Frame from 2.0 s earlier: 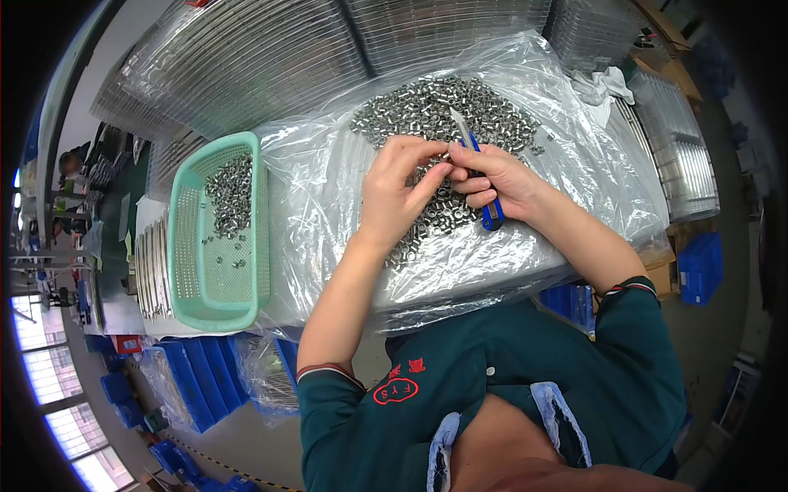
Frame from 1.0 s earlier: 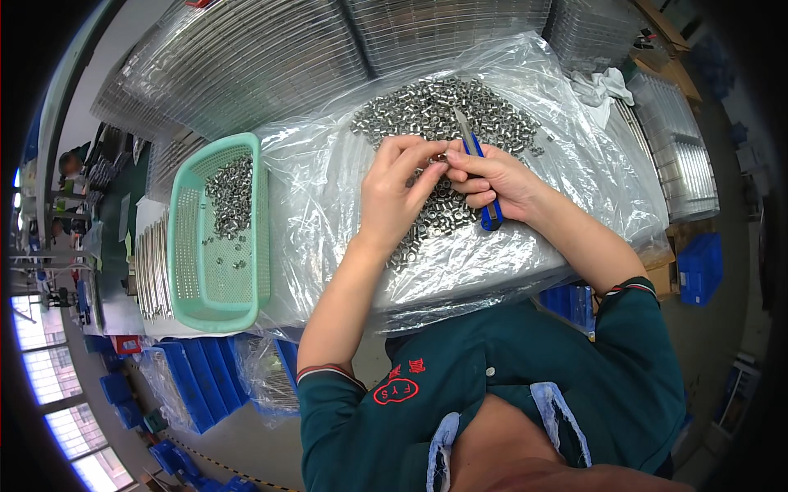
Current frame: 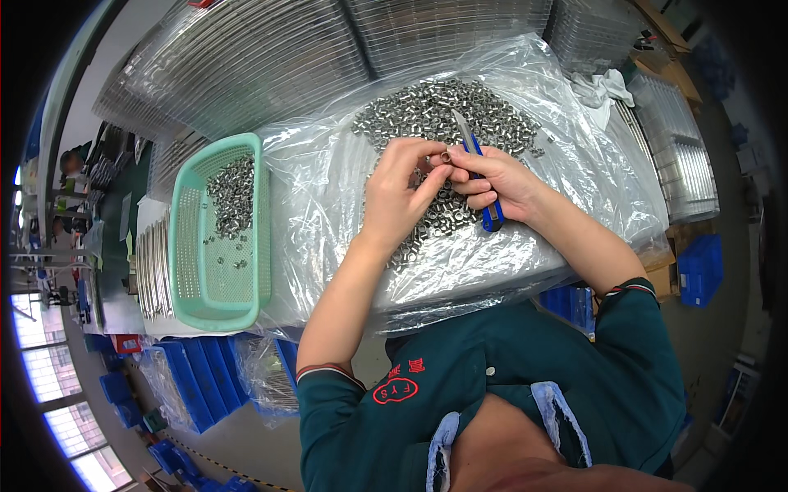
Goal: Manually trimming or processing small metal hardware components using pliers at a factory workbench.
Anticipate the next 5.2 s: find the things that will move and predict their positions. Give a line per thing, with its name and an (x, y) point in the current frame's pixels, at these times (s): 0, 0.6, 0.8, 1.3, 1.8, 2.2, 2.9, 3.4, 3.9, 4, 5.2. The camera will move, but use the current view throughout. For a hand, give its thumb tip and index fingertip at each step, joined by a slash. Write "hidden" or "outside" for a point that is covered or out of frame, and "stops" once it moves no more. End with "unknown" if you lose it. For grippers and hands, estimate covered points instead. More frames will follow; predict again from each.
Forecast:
blue utility knife: (479, 171) (480, 170) (480, 170) (480, 170) (475, 174) (479, 172) (475, 163) (472, 156) (481, 160) stops
small metal ring fitting: hidden hidden hidden (426, 147) (442, 162) (447, 158) (442, 157) (425, 144) stops
left hand: (446, 168)/(440, 147) (262, 143)/(270, 130) (369, 143)/(365, 135) (418, 154)/(412, 143) (439, 169)/(437, 152) (399, 151)/(396, 143) (441, 166)/(437, 151) (421, 153)/(417, 138) (417, 152)/(410, 139) (419, 154)/(412, 141) (422, 158)/(415, 148)

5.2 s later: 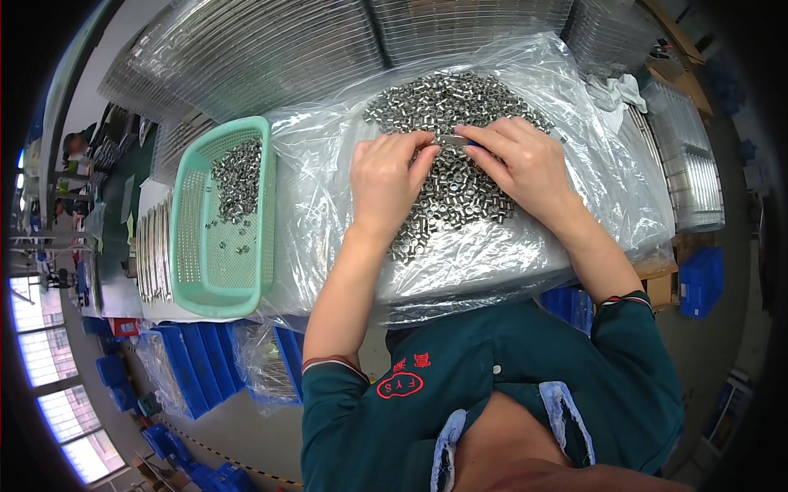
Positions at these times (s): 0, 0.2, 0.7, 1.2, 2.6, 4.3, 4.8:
small metal ring fitting: (437, 140) (435, 140) (436, 146) (433, 139) (456, 150) hidden hidden
left hand: (434, 150)/(428, 140) (434, 149)/(427, 139) (438, 152)/(429, 145) (433, 151)/(425, 141) (451, 157)/(451, 140) (390, 139)/(386, 131) (448, 150)/(446, 142)
right hand: (471, 150)/(468, 133) (471, 152)/(468, 136) (471, 157)/(467, 141) (476, 150)/(468, 131) (464, 151)/(451, 149) (479, 127)/(469, 152) (463, 152)/(458, 155)

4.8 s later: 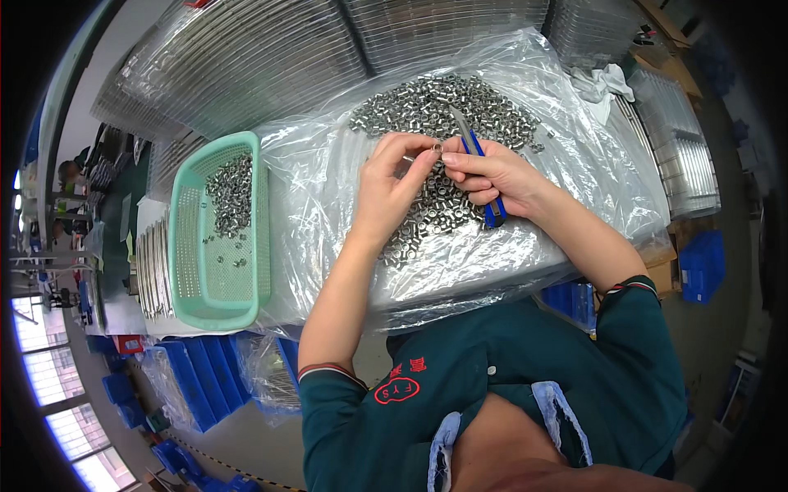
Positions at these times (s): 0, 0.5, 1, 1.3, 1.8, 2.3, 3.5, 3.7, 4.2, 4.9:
small metal ring fitting: (437, 148) (427, 142) (439, 146) (436, 152) (417, 136) (434, 153) (447, 154) (434, 150) (442, 152) (424, 144)
left hand: (433, 154)/(430, 146) (424, 148)/(420, 139) (437, 158)/(430, 144) (426, 153)/(421, 140) (409, 144)/(413, 130) (434, 163)/(427, 142) (441, 164)/(441, 146) (433, 158)/(429, 143) (438, 160)/(432, 144) (413, 146)/(412, 133)
right hand: (447, 155)/(443, 158) (450, 149)/(445, 153) (447, 151)/(443, 155) (448, 148)/(446, 155) (459, 133)/(449, 134) (450, 148)/(445, 156) (454, 142)/(457, 158) (450, 147)/(450, 158) (449, 151)/(439, 150) (449, 147)/(444, 157)

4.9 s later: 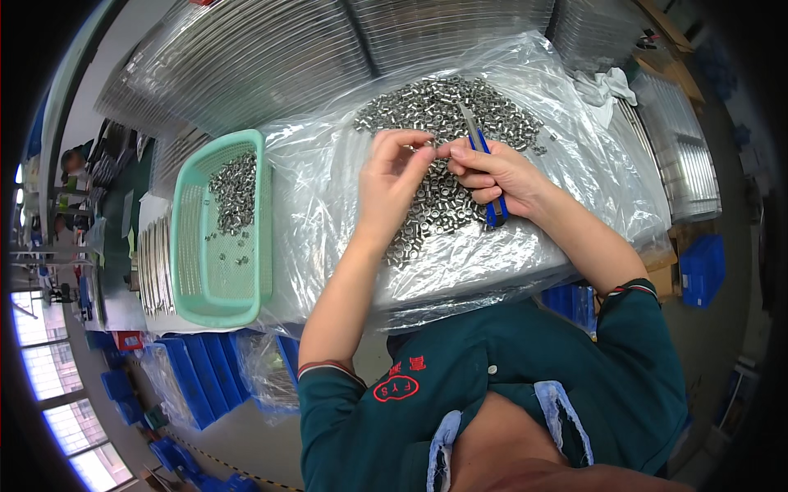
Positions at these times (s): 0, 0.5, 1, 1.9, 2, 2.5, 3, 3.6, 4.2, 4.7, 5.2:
blue utility knife: (485, 165) (499, 151) (494, 156) (486, 168) stops
small metal ring fitting: hidden hidden hidden (431, 150) (436, 153) (451, 151) (450, 154) (449, 152) (447, 154) (450, 154) hidden
left hand: (422, 145)/(421, 132) (360, 132)/(362, 126) (392, 161)/(382, 158) (425, 157)/(419, 146) (429, 159)/(424, 148) (441, 157)/(437, 144) (445, 162)/(442, 144) (443, 160)/(442, 146) (443, 161)/(442, 141) (448, 163)/(443, 144) (276, 137)/(280, 128)
right hand: (457, 147)/(451, 156) (485, 113)/(471, 130) (477, 123)/(465, 140) (456, 150)/(437, 151) (457, 149)/(439, 150) (458, 144)/(452, 158) (459, 145)/(456, 160) (458, 149)/(460, 157) (456, 151)/(447, 155) (459, 146)/(458, 158) (458, 146)/(438, 157)

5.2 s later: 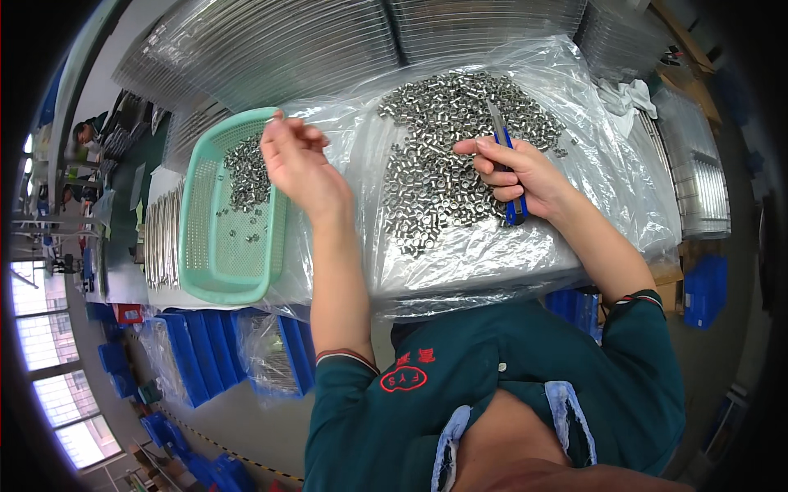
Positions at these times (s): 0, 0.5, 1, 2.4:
small metal ring fitting: hidden hidden (429, 128) (469, 145)
left hand: (296, 119)/(300, 110) (388, 144)/(389, 137) (432, 137)/(426, 114) (463, 152)/(465, 137)
right hand: (479, 141)/(457, 151) (483, 138)/(463, 147) (480, 139)/(459, 149) (478, 142)/(479, 154)

